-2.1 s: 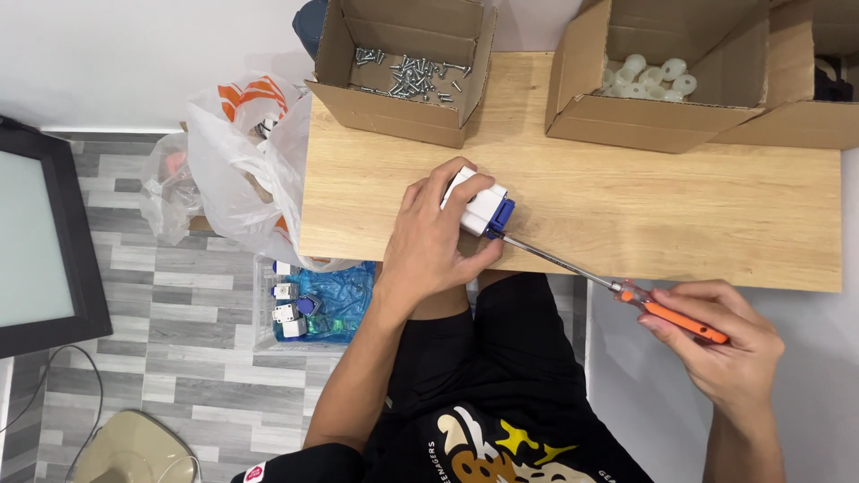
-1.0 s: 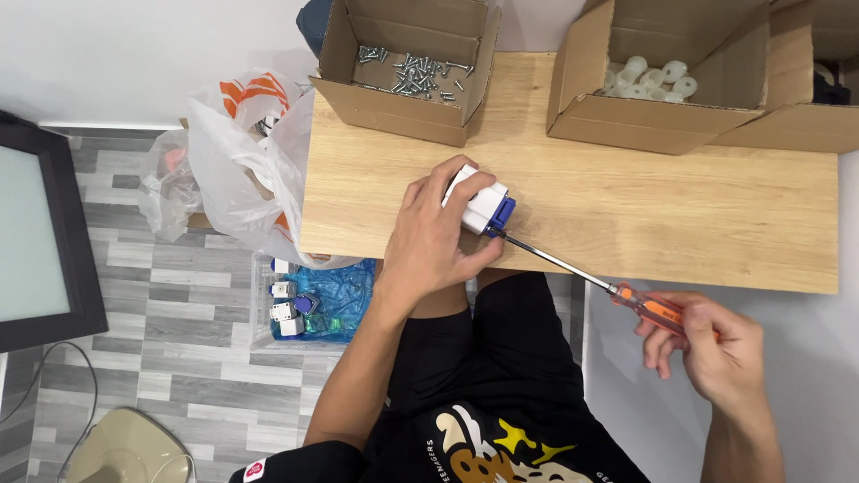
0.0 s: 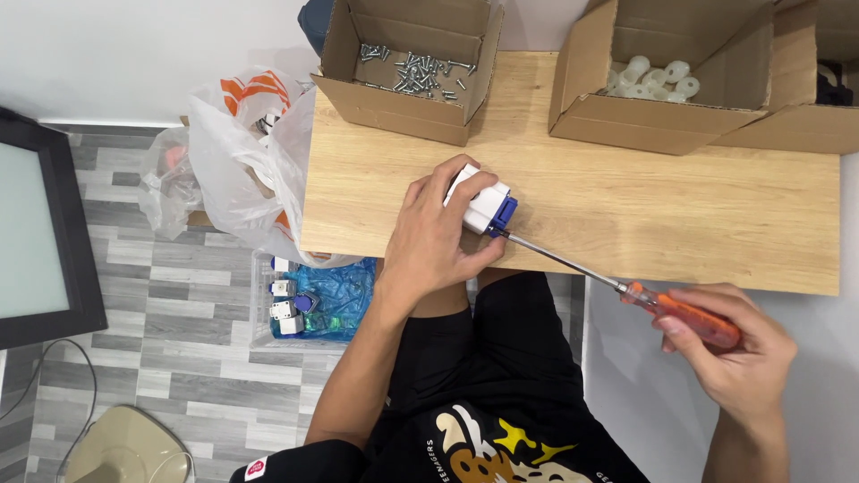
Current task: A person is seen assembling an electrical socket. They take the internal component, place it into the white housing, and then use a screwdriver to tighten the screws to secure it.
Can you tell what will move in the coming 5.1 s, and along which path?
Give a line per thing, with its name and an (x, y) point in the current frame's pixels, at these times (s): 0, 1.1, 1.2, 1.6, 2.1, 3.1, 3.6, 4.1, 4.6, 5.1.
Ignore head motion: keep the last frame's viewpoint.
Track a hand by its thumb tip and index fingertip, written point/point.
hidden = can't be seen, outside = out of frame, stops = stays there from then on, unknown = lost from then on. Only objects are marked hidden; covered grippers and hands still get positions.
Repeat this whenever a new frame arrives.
orange-handled screwdriver: (624, 288) (615, 293) (618, 293) (616, 290) (614, 294) (611, 298) (614, 297) (576, 291) (585, 287) (613, 288)
left hand: (498, 241)/(492, 180) (496, 242)/(491, 180) (497, 242)/(492, 180) (496, 241)/(492, 181) (493, 238)/(489, 179) (495, 240)/(490, 176) (489, 235)/(474, 178) (484, 245)/(501, 239) (445, 135)/(448, 133) (495, 195)/(476, 157)
right hand: (666, 317)/(675, 298) (676, 308)/(649, 304) (666, 315)/(659, 300) (660, 321)/(663, 293) (644, 331)/(660, 312) (660, 332)/(658, 308) (664, 334)/(661, 310) (630, 324)/(623, 304) (639, 323)/(629, 308) (645, 343)/(634, 310)

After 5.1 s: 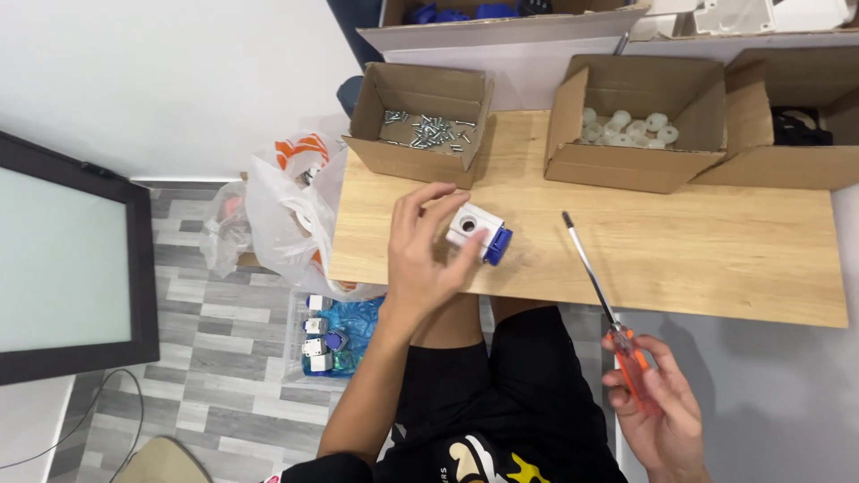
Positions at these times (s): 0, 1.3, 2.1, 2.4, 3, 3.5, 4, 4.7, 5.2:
orange-handled screwdriver: (613, 319) (569, 347) (572, 326) (590, 328) (599, 326) (605, 320) (601, 323) (598, 318) (602, 315)
left hand: (482, 227)/(465, 197) (496, 267)/(488, 228) (498, 259)/(485, 223) (500, 256)/(483, 216) (500, 256)/(485, 214) (499, 256)/(484, 213) (498, 255)/(483, 213) (498, 253)/(482, 210) (493, 250)/(481, 209)
right hand: (647, 374)/(635, 341) (599, 379)/(580, 345) (589, 359)/(578, 340) (647, 354)/(622, 341) (615, 364)/(636, 345) (627, 360)/(648, 340) (657, 353)/(636, 341) (646, 353)/(632, 335) (628, 357)/(639, 348)

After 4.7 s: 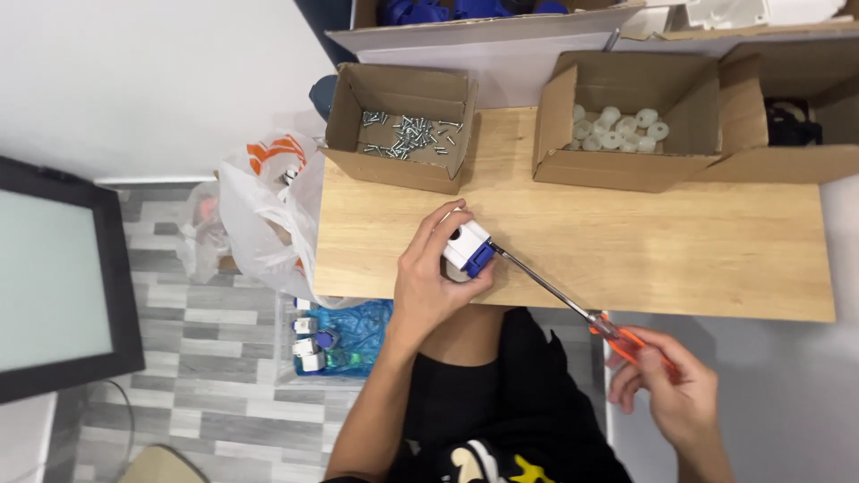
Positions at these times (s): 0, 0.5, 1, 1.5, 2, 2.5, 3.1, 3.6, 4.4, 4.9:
orange-handled screwdriver: (591, 318) (595, 316) (601, 316) (594, 317) (599, 310) (602, 312) (604, 309) (599, 315) (618, 311) (574, 328)
small silver screw: hidden (491, 247) (491, 246) (490, 243) (491, 243) (492, 242) (493, 241) (493, 242) (501, 236) (465, 259)
left hand: (488, 262)/(471, 220) (483, 258)/(469, 218) (484, 258)/(468, 217) (485, 258)/(467, 217) (484, 258)/(466, 216) (484, 258)/(467, 216) (483, 258)/(466, 215) (482, 259)/(466, 215) (482, 259)/(466, 215) (457, 282)/(479, 237)
right hand: (639, 352)/(625, 333) (622, 358)/(633, 350) (642, 350)/(643, 327) (656, 352)/(639, 324) (629, 350)/(639, 332) (634, 354)/(650, 331) (639, 347)/(649, 323) (650, 343)/(635, 329) (668, 345)/(665, 324) (634, 362)/(618, 337)

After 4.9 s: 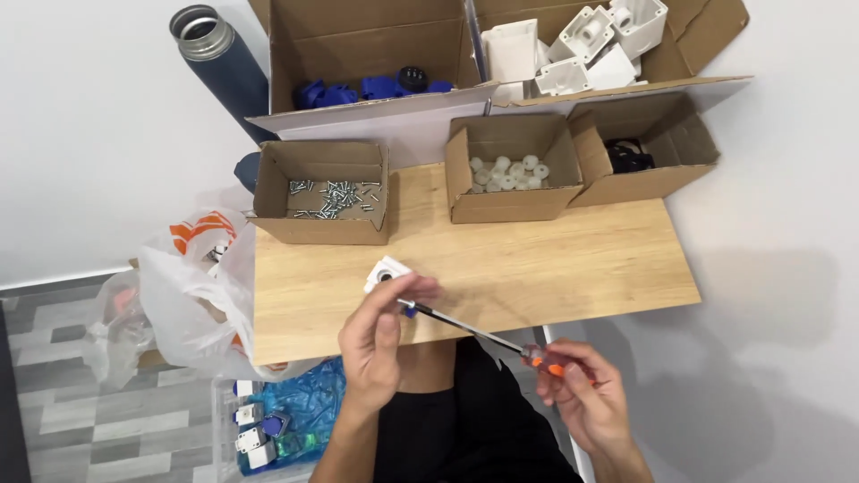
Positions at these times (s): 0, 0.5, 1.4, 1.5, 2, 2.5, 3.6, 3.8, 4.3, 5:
white and blue electrical socket: (391, 280) (391, 280) (394, 290) (394, 287) (408, 291) (408, 294) stops
orange-handled screwdriver: (514, 349) (512, 337) (523, 365) (526, 364) (542, 370) (531, 360) (541, 354) (540, 355) (539, 352) (542, 346)
left hand: (394, 319)/(410, 277) (354, 269)/(385, 258) (404, 292)/(396, 261) (410, 305)/(405, 265) (424, 282)/(409, 266) (438, 328)/(433, 284) (436, 326)/(429, 289) stops
right hand: (569, 369)/(552, 350) (561, 363)/(547, 345) (569, 385)/(552, 370) (572, 387)/(557, 371) (591, 391)/(577, 377) (577, 382)/(567, 365) (588, 370)/(576, 357) (589, 373)/(576, 358) (587, 356)/(564, 358) (583, 360)/(571, 339)

